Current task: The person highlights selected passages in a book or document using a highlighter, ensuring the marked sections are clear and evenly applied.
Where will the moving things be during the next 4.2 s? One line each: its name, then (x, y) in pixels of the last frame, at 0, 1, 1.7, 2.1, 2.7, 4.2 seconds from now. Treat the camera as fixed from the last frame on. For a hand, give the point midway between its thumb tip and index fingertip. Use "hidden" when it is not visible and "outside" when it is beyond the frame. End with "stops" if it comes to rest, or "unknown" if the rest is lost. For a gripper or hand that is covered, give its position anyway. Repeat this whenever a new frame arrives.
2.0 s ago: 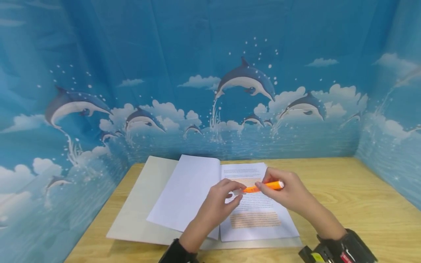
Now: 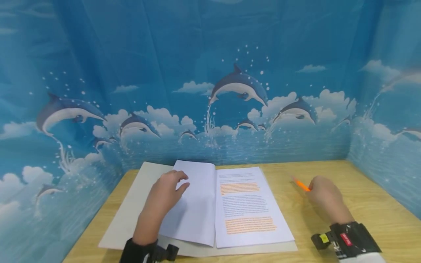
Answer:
off-white folder with printed pages: (208, 209) (210, 209) (216, 207) (223, 206) (225, 206) (228, 209)
left hand: (187, 184) (131, 203) (162, 166) (192, 181) (200, 206) (204, 216)
right hand: (307, 195) (274, 197) (268, 202) (260, 202) (261, 198) (254, 228)

